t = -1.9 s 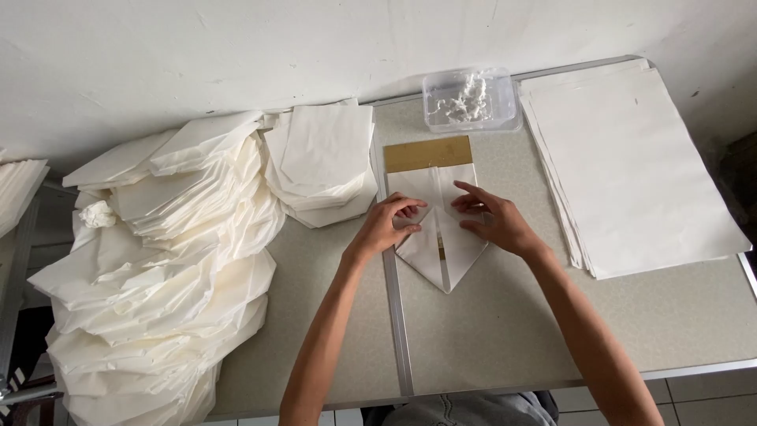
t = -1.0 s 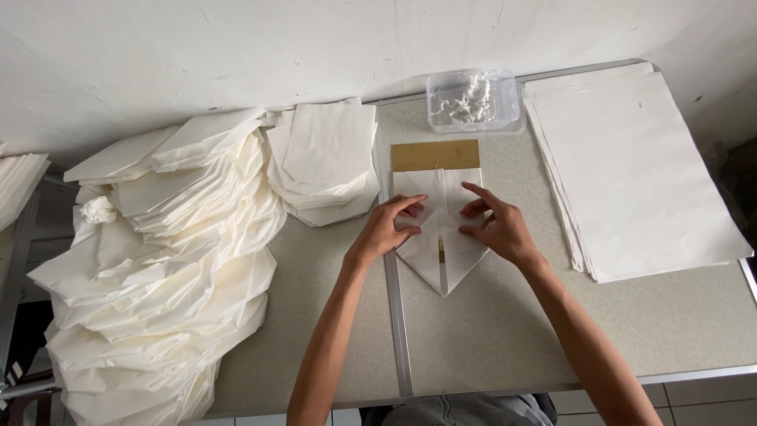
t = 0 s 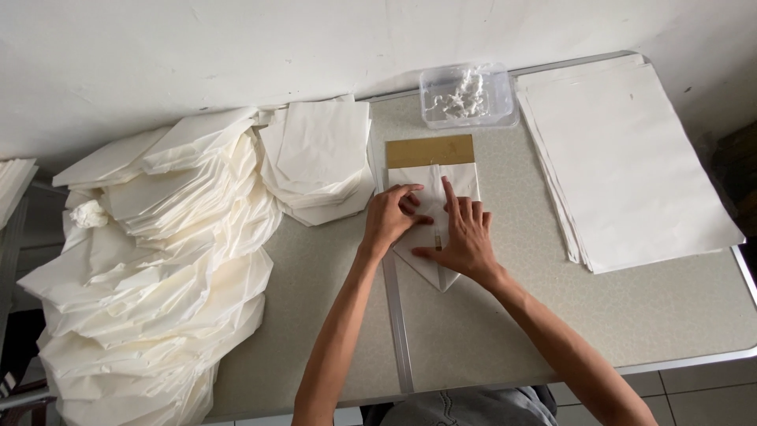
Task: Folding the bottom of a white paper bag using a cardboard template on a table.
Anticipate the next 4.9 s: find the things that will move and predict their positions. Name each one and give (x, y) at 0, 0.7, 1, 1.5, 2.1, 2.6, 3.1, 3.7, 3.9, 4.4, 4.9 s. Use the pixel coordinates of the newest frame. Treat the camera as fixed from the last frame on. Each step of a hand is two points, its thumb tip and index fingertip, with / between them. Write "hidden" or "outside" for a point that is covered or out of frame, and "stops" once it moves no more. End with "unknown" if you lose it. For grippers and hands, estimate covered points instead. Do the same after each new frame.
left hand: (432, 222)/(423, 189) (429, 220)/(426, 189) (429, 222)/(424, 189) (423, 231)/(419, 194) (435, 210)/(424, 191) (434, 208)/(427, 193) (433, 204)/(429, 193) (421, 222)/(425, 193) (430, 222)/(427, 191) (423, 227)/(422, 188) (426, 214)/(424, 188)
right hand: (412, 255)/(446, 181) (400, 254)/(434, 174) (400, 252)/(435, 176) (441, 242)/(447, 174) (436, 218)/(445, 170) (435, 209)/(445, 164) (441, 207)/(447, 167) (451, 221)/(445, 180) (447, 224)/(444, 178) (454, 222)/(443, 178) (454, 222)/(447, 173)

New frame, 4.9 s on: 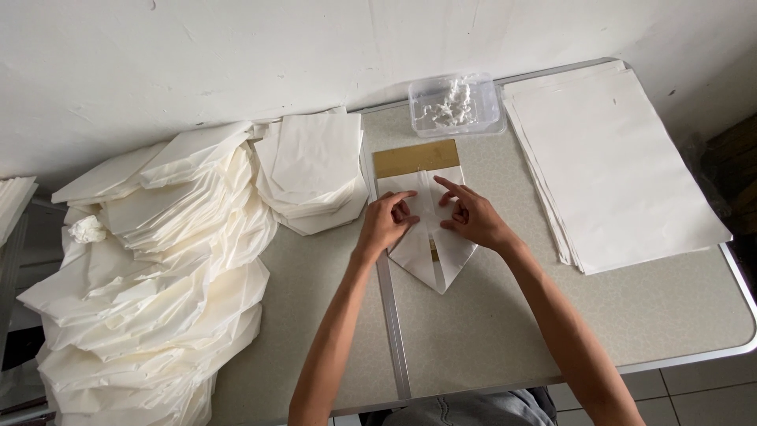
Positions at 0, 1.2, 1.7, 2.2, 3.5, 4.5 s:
left hand: (419, 220)/(416, 194) (405, 237)/(415, 190) (425, 221)/(422, 192) (423, 216)/(431, 207) (428, 223)/(431, 220) (426, 219)/(428, 214)
right hand: (447, 226)/(438, 179) (445, 226)/(434, 188) (442, 225)/(437, 184) (452, 227)/(443, 178) (443, 308)/(441, 219) (418, 281)/(428, 196)

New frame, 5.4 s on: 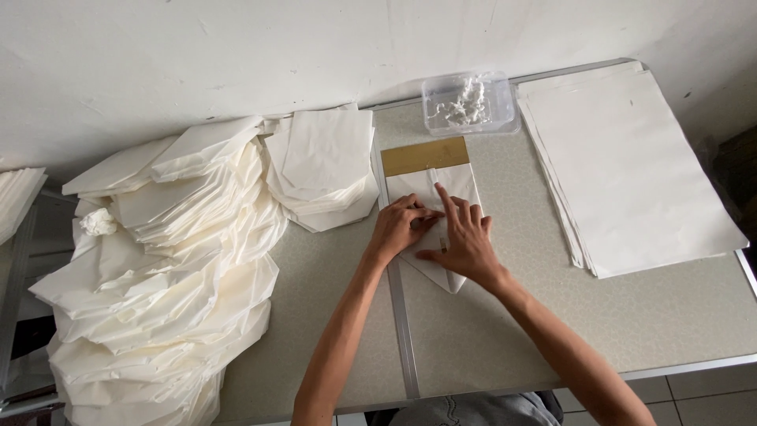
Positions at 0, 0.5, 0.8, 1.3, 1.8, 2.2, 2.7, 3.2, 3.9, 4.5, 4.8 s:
left hand: (435, 219)/(437, 215) (434, 219)/(435, 217) (429, 219)/(433, 216) (437, 219)/(441, 215) (436, 221)/(442, 216) (438, 221)/(443, 217) (438, 219)/(441, 216) (457, 240)/(441, 213) stops
right hand: (415, 260)/(441, 186) (405, 259)/(434, 185) (402, 257)/(425, 182) (464, 253)/(480, 182) (484, 248)/(485, 179) (475, 252)/(478, 184) (490, 246)/(490, 181) (470, 223)/(453, 218) (474, 222)/(454, 219) (472, 221)/(455, 224) (467, 224)/(452, 221)

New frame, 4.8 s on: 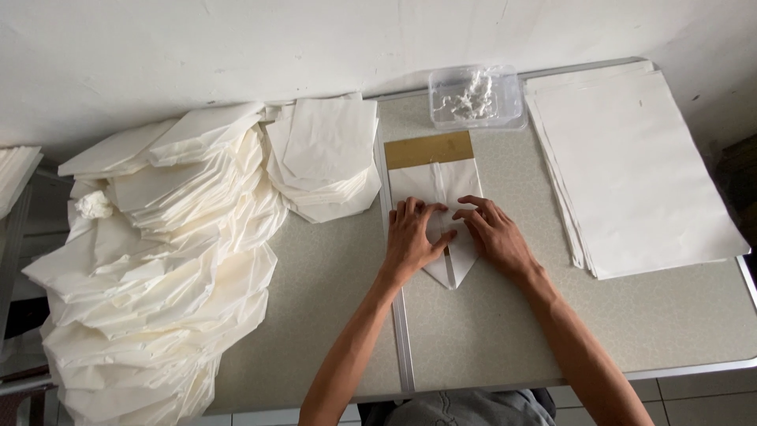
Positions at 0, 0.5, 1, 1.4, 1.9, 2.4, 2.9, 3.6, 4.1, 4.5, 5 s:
left hand: (457, 234)/(442, 211) (448, 241)/(442, 210) (446, 244)/(440, 204) (449, 243)/(436, 196) (427, 231)/(426, 211) (426, 226)/(427, 222) (430, 244)/(428, 228) (452, 243)/(431, 228) (457, 250)/(433, 233) (457, 253)/(432, 234) (442, 240)/(429, 237)
right hand: (469, 220)/(454, 216) (450, 229)/(438, 216) (452, 227)/(438, 216) (464, 221)/(440, 207) (464, 227)/(463, 195) (461, 226)/(460, 199) (466, 234)/(459, 204) (471, 235)/(460, 202) (451, 245)/(452, 202) (471, 224)/(462, 191) (447, 251)/(452, 200)

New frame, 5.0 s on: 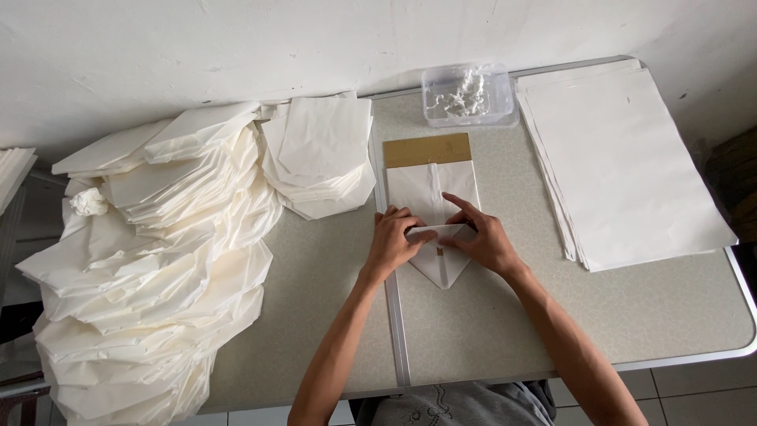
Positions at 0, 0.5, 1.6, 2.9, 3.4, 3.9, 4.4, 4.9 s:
left hand: (437, 236)/(424, 233) (437, 244)/(425, 233) (425, 228)/(421, 239) (424, 229)/(430, 209) (452, 257)/(434, 219) (448, 276)/(436, 219) (445, 263)/(435, 220) (423, 233)/(435, 221)
right hand: (441, 245)/(445, 195) (449, 230)/(444, 195) (453, 230)/(445, 196) (439, 235)/(445, 194) (446, 225)/(440, 198) (459, 128)/(481, 91) (457, 127)/(478, 96) (477, 125)/(481, 105)

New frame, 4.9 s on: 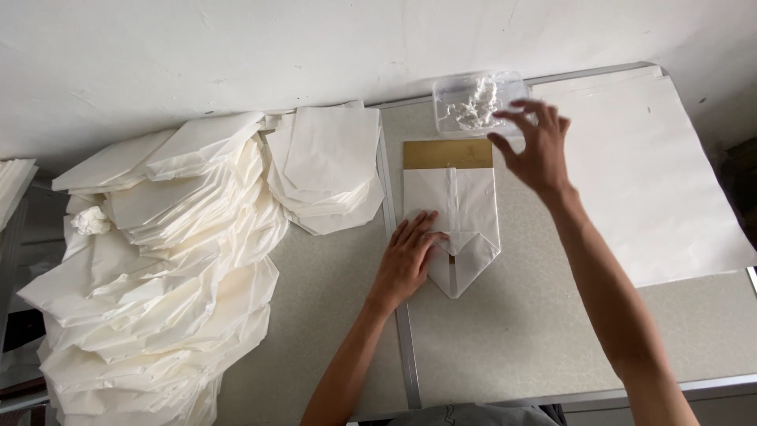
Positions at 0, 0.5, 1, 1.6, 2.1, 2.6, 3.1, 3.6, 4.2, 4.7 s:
left hand: (434, 249)/(446, 236) (422, 249)/(448, 234) (425, 247)/(450, 235) (431, 245)/(449, 236) (433, 245)/(447, 238) (436, 246)/(446, 240) (434, 245)/(444, 231) (435, 244)/(442, 225) (461, 294)/(448, 286) (456, 291)/(453, 292)
right hand: (491, 137)/(496, 117) (469, 280)/(441, 274) (470, 277)/(443, 275) (492, 277)/(464, 284) (493, 278)/(464, 280) (483, 281)/(448, 279) (495, 276)/(460, 283) (478, 292)/(461, 289) (473, 269)/(462, 245) (469, 272)/(457, 249)

